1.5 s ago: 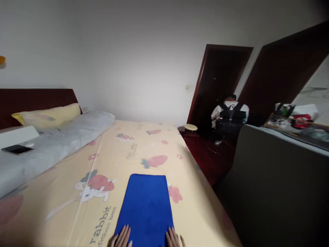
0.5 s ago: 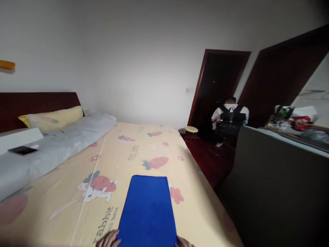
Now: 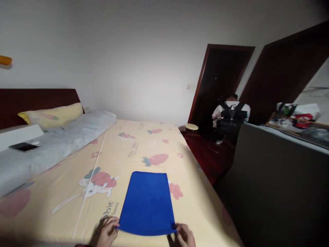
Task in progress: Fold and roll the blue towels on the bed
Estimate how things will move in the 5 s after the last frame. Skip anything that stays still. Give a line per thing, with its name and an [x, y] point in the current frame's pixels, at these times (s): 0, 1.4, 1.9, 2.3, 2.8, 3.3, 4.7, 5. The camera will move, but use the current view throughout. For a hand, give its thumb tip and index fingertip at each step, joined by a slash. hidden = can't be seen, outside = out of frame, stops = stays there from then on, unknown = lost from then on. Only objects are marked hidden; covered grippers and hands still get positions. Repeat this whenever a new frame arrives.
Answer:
left hand: [117, 228]/[118, 229] [132, 230]/[135, 223] [134, 234]/[143, 224] [124, 239]/[129, 224] [133, 237]/[138, 222] [121, 235]/[130, 224] [129, 227]/[129, 222] [136, 228]/[142, 219]
right hand: [175, 228]/[176, 231] [158, 228]/[157, 224] [151, 231]/[145, 224] [165, 242]/[163, 228] [159, 244]/[156, 228] [170, 235]/[166, 227] [167, 229]/[167, 230] [156, 227]/[152, 220]

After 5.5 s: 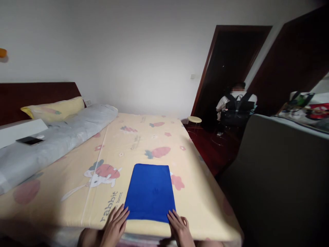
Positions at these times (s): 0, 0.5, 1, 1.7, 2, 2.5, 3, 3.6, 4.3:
left hand: [124, 221]/[131, 211] [123, 207]/[127, 207] [130, 209]/[133, 206] [126, 209]/[130, 208] [127, 207]/[134, 201] [140, 208]/[146, 201] [133, 209]/[139, 197] [138, 206]/[145, 195] [137, 205]/[146, 194]
right hand: [171, 225]/[166, 215] [174, 210]/[173, 210] [171, 214]/[169, 209] [174, 210]/[173, 211] [174, 210]/[168, 204] [159, 208]/[155, 204] [162, 209]/[162, 200] [158, 208]/[155, 196] [159, 206]/[158, 196]

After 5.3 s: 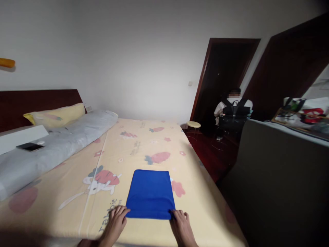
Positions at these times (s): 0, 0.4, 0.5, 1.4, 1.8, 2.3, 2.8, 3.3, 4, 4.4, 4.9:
left hand: [121, 218]/[130, 211] [124, 213]/[129, 212] [124, 211]/[129, 207] [138, 208]/[142, 199] [147, 211]/[151, 200] [141, 208]/[142, 198] [127, 209]/[130, 205] [123, 213]/[130, 206] [137, 210]/[137, 199] [143, 205]/[144, 195] [144, 203]/[148, 193]
right hand: [175, 219]/[170, 212] [175, 214]/[171, 214] [175, 212]/[172, 208] [165, 211]/[166, 201] [155, 211]/[154, 200] [162, 207]/[166, 197] [175, 215]/[172, 208] [178, 215]/[173, 209] [163, 208]/[165, 199] [156, 204]/[156, 196] [155, 200]/[155, 192]

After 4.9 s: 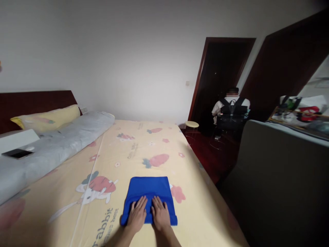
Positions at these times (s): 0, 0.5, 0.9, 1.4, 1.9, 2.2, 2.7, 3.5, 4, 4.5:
blue towel: [149, 198] [149, 199] [149, 200] [149, 205] stops
left hand: [142, 210]/[147, 198] [137, 207]/[140, 197] [128, 231]/[136, 219] [124, 224]/[130, 220] [134, 224]/[143, 210] [140, 222]/[141, 208] [145, 218]/[147, 212] [137, 213]/[136, 202] [135, 211]/[133, 200] [131, 223]/[137, 211]
right hand: [154, 206]/[153, 198] [163, 204]/[165, 196] [173, 233]/[167, 221] [174, 226]/[168, 221] [157, 223]/[153, 212] [159, 221]/[158, 209] [157, 217]/[155, 210] [160, 210]/[163, 200] [161, 208]/[165, 197] [169, 225]/[165, 215]

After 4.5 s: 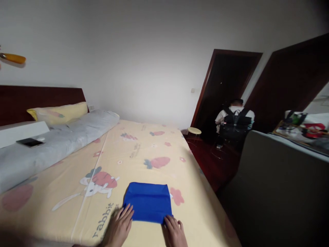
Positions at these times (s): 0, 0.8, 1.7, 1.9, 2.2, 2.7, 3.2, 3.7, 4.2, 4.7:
left hand: [130, 220]/[136, 209] [125, 215]/[130, 207] [140, 210]/[142, 202] [131, 208]/[130, 199] [142, 204]/[143, 196] [138, 201]/[138, 193] [126, 221]/[133, 208] [125, 213]/[131, 204] [139, 215]/[144, 202] [138, 202]/[138, 194]
right hand: [166, 226]/[163, 216] [168, 219]/[165, 207] [151, 206]/[152, 199] [158, 203]/[162, 196] [150, 202]/[150, 196] [162, 199]/[163, 193] [164, 225]/[160, 212] [166, 215]/[159, 210] [148, 211]/[146, 201] [155, 200]/[157, 194]

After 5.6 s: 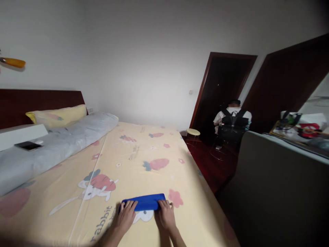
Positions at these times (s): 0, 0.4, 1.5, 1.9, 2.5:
blue towel: [145, 202] [144, 200] [144, 201] [159, 201] [187, 197]
left hand: [130, 212]/[137, 202] [132, 207]/[136, 196] [124, 207]/[130, 197] unknown
right hand: [162, 209]/[157, 202] [157, 199]/[153, 189] [163, 204]/[160, 197] [163, 194]/[160, 180] [195, 180]/[191, 172]

